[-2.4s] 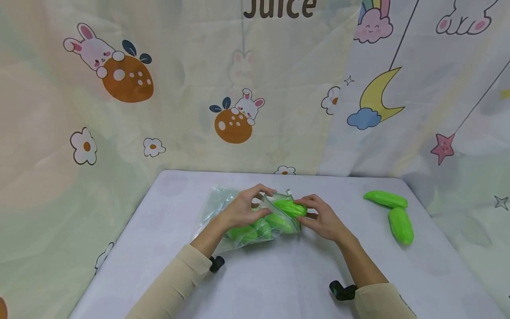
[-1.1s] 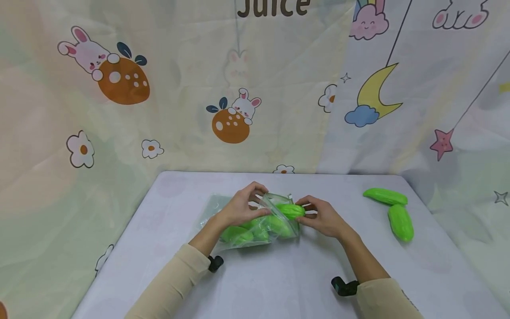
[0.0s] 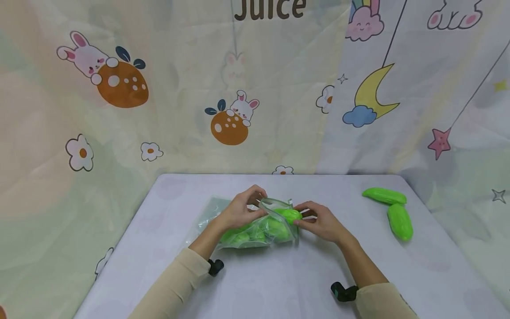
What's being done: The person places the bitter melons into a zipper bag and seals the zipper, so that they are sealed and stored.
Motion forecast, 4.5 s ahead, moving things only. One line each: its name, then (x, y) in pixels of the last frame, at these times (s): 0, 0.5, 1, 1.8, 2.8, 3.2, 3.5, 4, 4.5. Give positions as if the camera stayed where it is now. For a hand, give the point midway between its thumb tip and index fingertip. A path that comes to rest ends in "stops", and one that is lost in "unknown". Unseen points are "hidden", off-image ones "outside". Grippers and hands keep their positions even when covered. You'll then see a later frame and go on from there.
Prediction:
green bitter melon: (400, 222) (400, 222) (392, 218) (380, 212) (323, 207) (315, 206) (309, 209) (304, 212) (299, 210)
right hand: (297, 218) (325, 204) (378, 208) (385, 213) (326, 210) (319, 210) (313, 212) (307, 214) (304, 214)

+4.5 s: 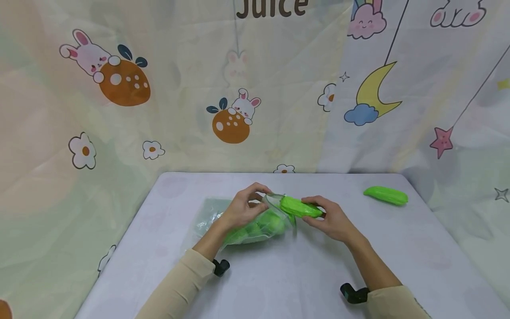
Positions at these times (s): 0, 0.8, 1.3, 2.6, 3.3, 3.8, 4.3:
green bitter melon: (300, 208) (299, 212) (299, 213) (299, 218) (297, 218) (295, 216) (288, 216)
left hand: (273, 201) (273, 200) (264, 214) (256, 240) (249, 228) (250, 218) (251, 214)
right hand: (305, 212) (304, 216) (303, 217) (303, 222) (302, 221) (299, 220) (298, 224)

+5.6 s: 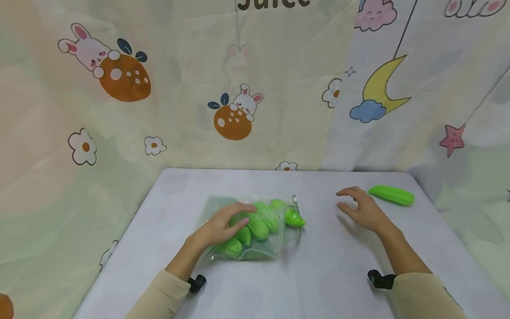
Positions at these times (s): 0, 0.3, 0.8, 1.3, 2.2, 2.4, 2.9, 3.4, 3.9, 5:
green bitter melon: (392, 195) (392, 195) (392, 195) (385, 195) (373, 200) (361, 200) (343, 206) (326, 216) (313, 224) (287, 234)
left hand: (254, 218) (256, 229) (255, 240) (252, 235) (245, 228) (244, 227) (249, 224) stops
right hand: (341, 201) (360, 197) (378, 193) (392, 199) (377, 203) (366, 205) (350, 211) (337, 222) (324, 230) (301, 233)

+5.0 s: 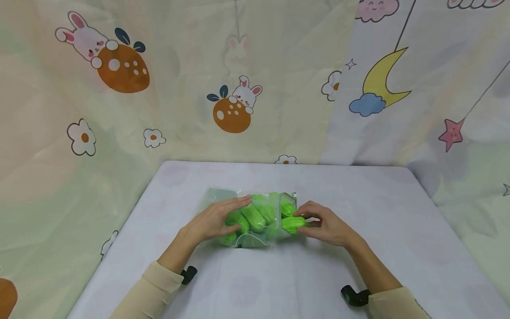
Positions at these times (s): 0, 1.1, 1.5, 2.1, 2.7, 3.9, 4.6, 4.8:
clear zipper bag: (249, 218) (250, 219) (250, 219) (252, 219) (260, 218) (260, 217) (273, 211) (278, 211)
green bitter melon: (284, 205) (284, 205) (284, 205) (284, 205) (284, 200) (288, 186) (273, 184) (272, 206)
green bitter melon: (285, 226) (270, 234) (268, 234) (268, 234) (270, 225) (261, 217) (272, 226) (277, 229)
left hand: (248, 216) (250, 218) (253, 213) (257, 190) (293, 176) (287, 169) (261, 155) (259, 152)
right hand: (299, 226) (293, 227) (295, 235) (278, 250) (290, 252) (319, 219) (345, 199) (352, 196)

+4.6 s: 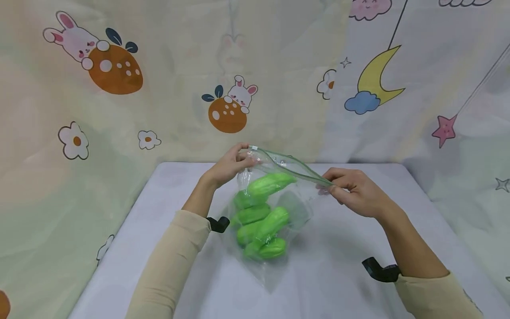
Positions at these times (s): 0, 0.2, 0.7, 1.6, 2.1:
clear zipper bag: (271, 211) (276, 211) (278, 211) (278, 218) (279, 218)
green bitter melon: (270, 184) (269, 206) (268, 216) (276, 219) (276, 219)
green bitter melon: (270, 226) (275, 229) (283, 228) (292, 231) (292, 231)
left hand: (258, 155) (256, 151) (250, 156) (259, 165) (262, 164)
right hand: (342, 197) (349, 195) (348, 194) (330, 181) (296, 169)

